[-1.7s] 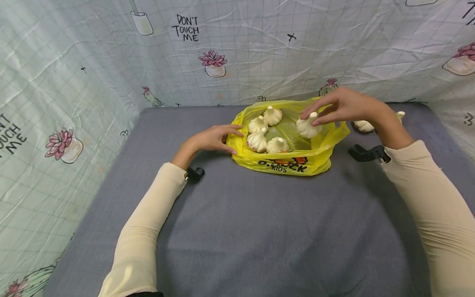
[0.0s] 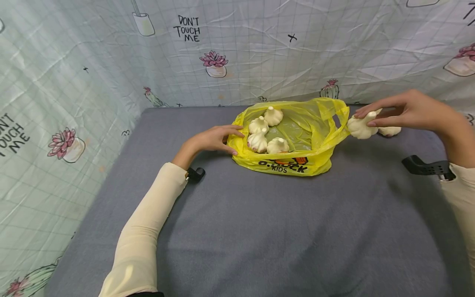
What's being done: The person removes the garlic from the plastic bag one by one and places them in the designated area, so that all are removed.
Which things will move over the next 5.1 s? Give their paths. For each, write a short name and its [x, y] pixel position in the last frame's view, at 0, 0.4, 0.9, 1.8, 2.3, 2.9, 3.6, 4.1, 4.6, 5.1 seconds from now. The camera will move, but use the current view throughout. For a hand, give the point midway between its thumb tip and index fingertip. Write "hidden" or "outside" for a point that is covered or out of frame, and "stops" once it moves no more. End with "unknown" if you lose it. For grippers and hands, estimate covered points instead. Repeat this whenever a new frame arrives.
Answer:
white garlic bulb: [361, 126] [371, 127] [383, 122] [405, 117] [416, 117] [423, 117] [415, 126] [408, 128] [410, 129] [415, 123]
right hand: [364, 121] [374, 121] [383, 119] [403, 107] [414, 107] [419, 107] [413, 118] [404, 116] [409, 111] [418, 93]

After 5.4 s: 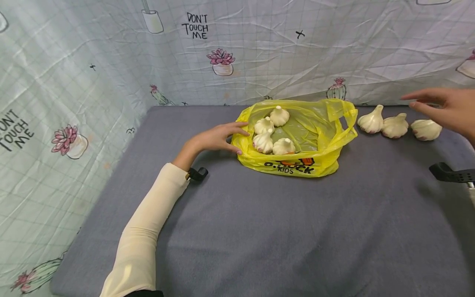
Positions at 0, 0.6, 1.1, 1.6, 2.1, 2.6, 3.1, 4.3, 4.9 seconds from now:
white garlic bulb: [284, 147] [284, 147] [284, 147] [284, 147] [284, 147] [284, 147] [284, 147] [289, 142] [299, 140]
right hand: [408, 99] [366, 114] [343, 122] [323, 127] [303, 133] [289, 140] [285, 141] [287, 139] [298, 137]

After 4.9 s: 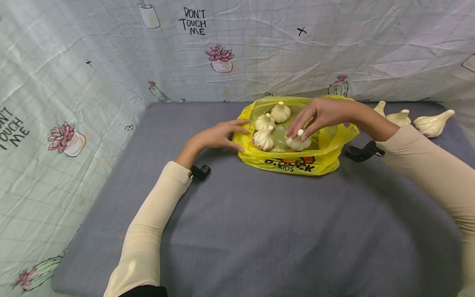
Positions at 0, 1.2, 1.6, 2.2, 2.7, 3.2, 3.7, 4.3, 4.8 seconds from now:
white garlic bulb: [298, 140] [324, 137] [329, 138] [345, 136] [358, 138] [366, 139] [374, 140] stops
right hand: [297, 138] [326, 135] [332, 136] [348, 132] [361, 134] [370, 134] [377, 134] [378, 130] [375, 131]

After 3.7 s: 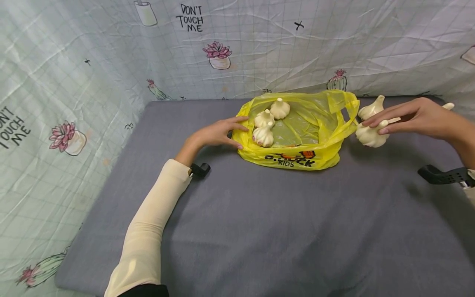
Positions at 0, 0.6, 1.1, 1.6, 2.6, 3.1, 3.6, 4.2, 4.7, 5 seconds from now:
right hand: [376, 129] [377, 124] [374, 125] [373, 128] [377, 127] [377, 123] [365, 113] [320, 112] [300, 105] [291, 103]

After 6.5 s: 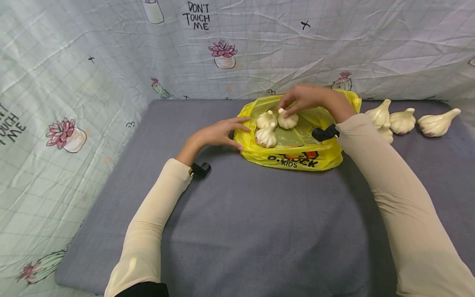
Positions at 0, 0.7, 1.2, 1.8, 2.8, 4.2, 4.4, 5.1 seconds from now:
white garlic bulb: [287, 119] [289, 121] [290, 120] [293, 124] [309, 127] [344, 127] [346, 127] [355, 130]
right hand: [280, 114] [282, 116] [285, 115] [289, 119] [305, 122] [343, 121] [345, 121] [355, 122]

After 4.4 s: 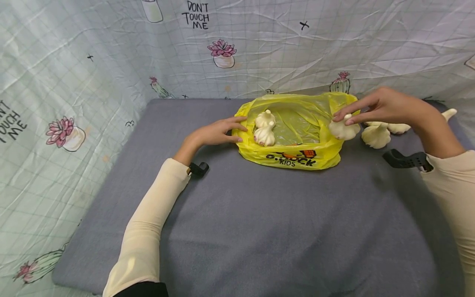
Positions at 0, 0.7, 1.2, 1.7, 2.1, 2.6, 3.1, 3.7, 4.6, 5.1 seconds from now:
white garlic bulb: [344, 127] [353, 129] [362, 129] [376, 129] [389, 130] [400, 135] [409, 136] [413, 139] [406, 139] [405, 140]
right hand: [343, 121] [353, 122] [362, 121] [376, 121] [388, 120] [400, 125] [408, 125] [411, 129] [407, 128] [405, 131]

